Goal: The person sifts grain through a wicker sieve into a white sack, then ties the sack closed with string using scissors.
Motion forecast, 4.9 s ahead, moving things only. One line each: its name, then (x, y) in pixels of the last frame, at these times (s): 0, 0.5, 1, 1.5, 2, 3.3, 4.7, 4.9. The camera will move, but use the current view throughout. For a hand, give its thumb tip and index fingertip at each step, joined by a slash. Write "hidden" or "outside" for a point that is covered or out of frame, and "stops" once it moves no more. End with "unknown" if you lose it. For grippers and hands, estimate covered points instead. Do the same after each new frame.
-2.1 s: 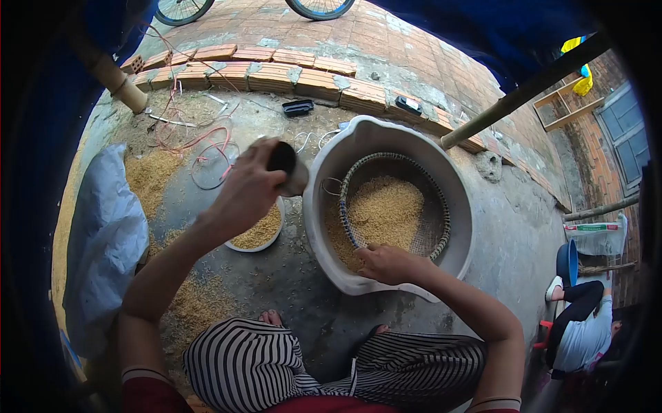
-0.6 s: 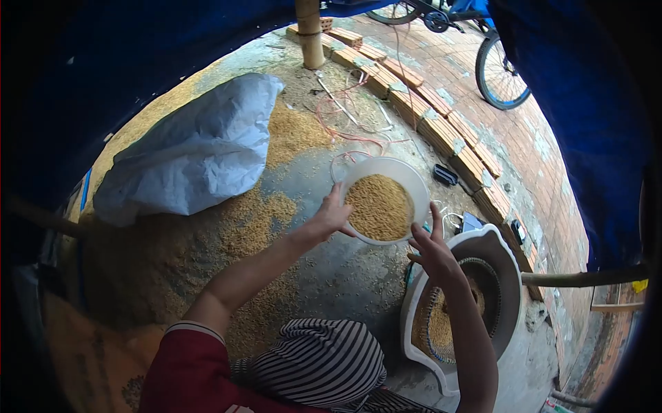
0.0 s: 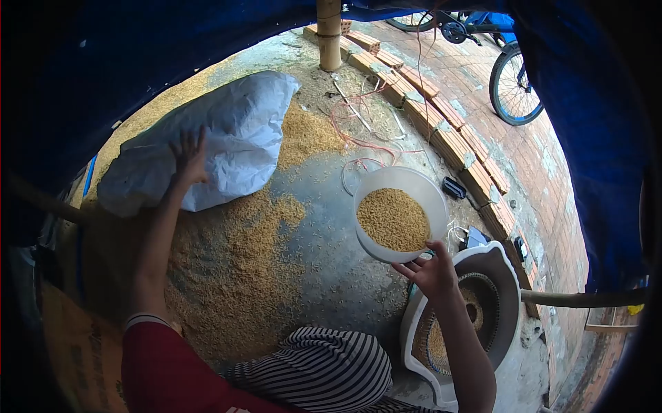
white plastic bowl: (399, 215) (458, 212) (512, 199) (533, 217) (576, 238) (451, 172) (490, 210) (540, 253)
white woven sack: (207, 147) (194, 123) (272, 77) (386, 153) (402, 193) (407, 185) (367, 148) (394, 162)
left hand: (204, 177)/(203, 126) (219, 76)/(224, 65) (381, 155)/(376, 153) (427, 356)/(457, 345) (512, 131)/(511, 112) (512, 95)/(518, 93) (431, 39)/(434, 35) (441, 47)/(444, 44)
right hand: (429, 244)/(422, 237) (488, 237)/(474, 227) (539, 229)/(510, 216) (546, 235)/(521, 227) (585, 267)/(562, 247) (454, 186)/(495, 166) (553, 275)/(552, 232) (573, 303)/(558, 279)

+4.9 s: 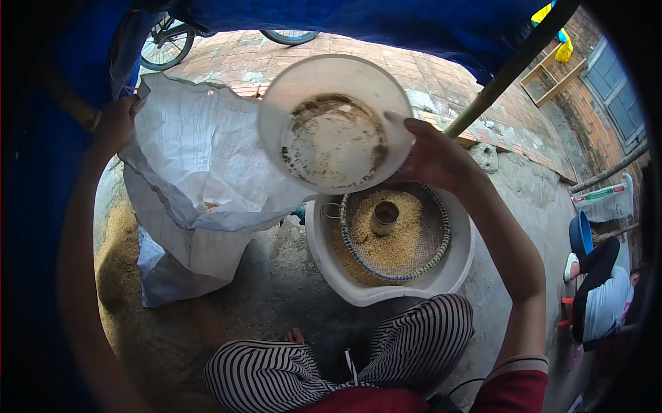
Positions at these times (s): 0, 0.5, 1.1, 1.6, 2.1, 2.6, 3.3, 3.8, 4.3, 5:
white plastic bowl: (335, 125) (374, 224) (186, 317) (170, 359) stops
white woven sack: (197, 191) (192, 191) (206, 174) (210, 190) (204, 182) (184, 196) (205, 163) stops
red plastic string: (229, 178) (229, 178) (229, 178) (229, 178) (229, 178) (229, 178) (229, 178) (240, 183) (252, 189) (252, 147)
left hand: (131, 106)/(134, 99) (77, 127)/(78, 127) (84, 127)/(87, 125) (87, 136)/(88, 133) (167, 183)/(134, 138) (183, 187)/(171, 163) (229, 186)/(245, 168) (236, 237)/(238, 232) (251, 190)/(252, 187) (211, 125)/(211, 141)
right hand: (403, 124)/(381, 121) (413, 172)/(365, 158) (173, 323)/(184, 296) (272, 248)/(280, 246) (250, 176)/(250, 168) (214, 189)/(217, 170) (270, 216)/(268, 213) (271, 219)/(272, 215) (272, 214)/(269, 210) (270, 170)/(277, 141)

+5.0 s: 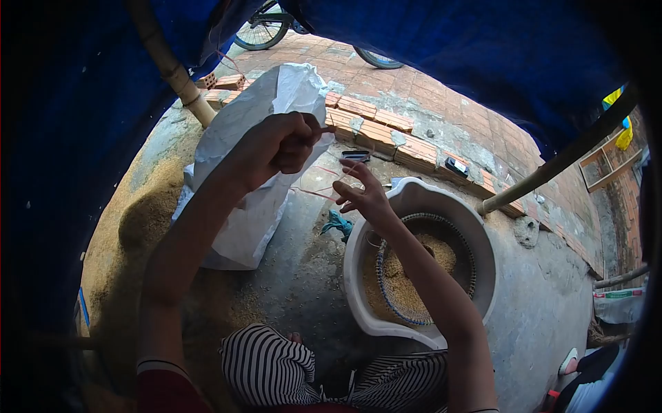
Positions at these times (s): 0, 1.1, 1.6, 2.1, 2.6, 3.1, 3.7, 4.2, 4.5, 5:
red plastic string: (323, 155) (358, 195) (379, 207) (378, 210) (386, 213) (497, 268) (417, 207) (216, 157) (207, 177) (195, 194)
left hand: (306, 126)/(301, 140) (354, 206)/(351, 121) (332, 244)/(339, 237) (289, 251)/(295, 248) (300, 248)/(317, 222) (479, 268)/(483, 269) (286, 200)/(285, 209) (85, 205)/(89, 203) (108, 213)/(108, 213) (56, 221)/(56, 229)
right hand: (338, 183)/(351, 159) (375, 127)/(366, 136) (473, 135)/(463, 140) (479, 141)/(481, 154) (495, 168)/(489, 163) (523, 249)/(514, 236) (533, 198)/(533, 188) (414, 140)/(407, 112) (396, 157)/(394, 127) (424, 152)/(418, 141)

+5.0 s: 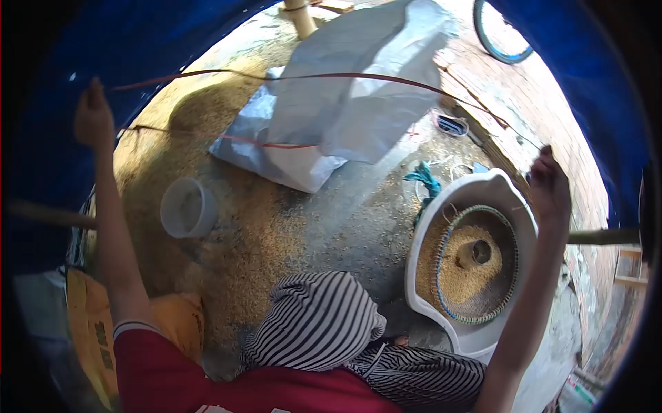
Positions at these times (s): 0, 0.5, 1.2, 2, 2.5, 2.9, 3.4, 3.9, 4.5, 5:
white woven sack: (336, 98) (336, 98) (336, 98) (336, 98) (336, 98) (336, 98) (385, 72) (401, 76) (347, 0) hidden
red plastic string: (326, 75) (451, 147) (538, 211) (520, 367) (545, 258) (477, 178) (400, 155) (414, 94) (337, 31) hidden
left hand: (101, 80)/(98, 91) (306, 148)/(361, 74) (489, 178)/(488, 181) (493, 359)/(490, 362) (513, 251)/(513, 252) (391, 212)/(417, 189) (410, 172)/(403, 95) (422, 107)/(427, 98) (344, 54)/(318, 33) unknown
right hand: (545, 157)/(541, 144) (528, 125)/(517, 113) (571, 203)/(564, 190) (526, 362)/(519, 358) (543, 255)/(532, 253) (508, 161)/(506, 172) (421, 141)/(417, 124) (462, 157)/(458, 148) (433, 185)/(422, 172) unknown

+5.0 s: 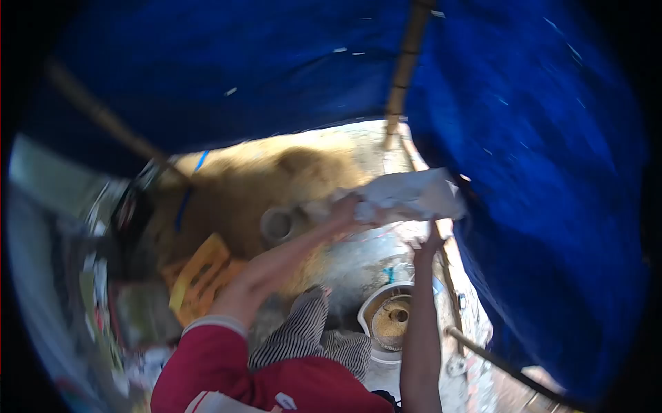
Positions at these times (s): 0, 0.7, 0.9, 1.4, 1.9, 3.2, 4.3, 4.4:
white woven sack: (398, 198) (370, 240) (376, 237) (390, 219) (372, 237) (354, 261) (334, 276) (339, 277)
left hand: (375, 228)/(363, 202) (346, 279)/(338, 264) (347, 274)/(344, 264) (330, 278)/(327, 262) (325, 286)/(320, 283) (321, 288)/(313, 273) (333, 309)/(332, 293) (338, 307)/(339, 292)
right hand: (432, 223)/(441, 229) (395, 247)/(398, 234) (398, 263)/(395, 264) (436, 243)/(432, 250) (408, 257)/(409, 265) (391, 289)/(390, 287) (335, 319)/(343, 276) (338, 312)/(341, 283)

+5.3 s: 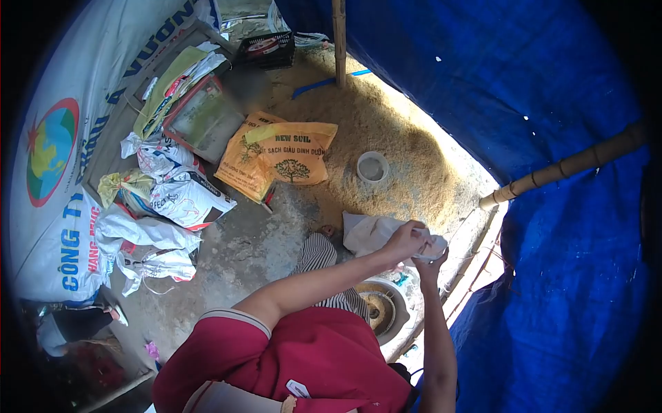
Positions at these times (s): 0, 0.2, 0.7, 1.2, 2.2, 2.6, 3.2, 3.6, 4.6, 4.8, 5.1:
red plastic string: (426, 244) (430, 254) (396, 222) (373, 210) (198, 268) (191, 284) (185, 217) (162, 199) (238, 226) (241, 217) (260, 219)
left hand: (425, 239)/(422, 227) (441, 238)/(450, 233) (332, 141)/(349, 128) (274, 140)/(285, 137) (204, 261)/(219, 261) (187, 275)/(190, 275) (162, 201)/(167, 203) (158, 201)/(165, 200) (220, 197)/(225, 197) (228, 199)/(232, 199) (252, 195)/(254, 195)
right hand: (413, 256)/(447, 245) (427, 249)/(451, 235) (444, 249)/(438, 266) (483, 282)/(481, 296) (196, 267)/(205, 268) (193, 299)/(200, 298) (211, 259)/(214, 255) (156, 204)/(163, 200) (220, 234)/(221, 230) (225, 232)/(226, 228) (240, 226)/(243, 222)

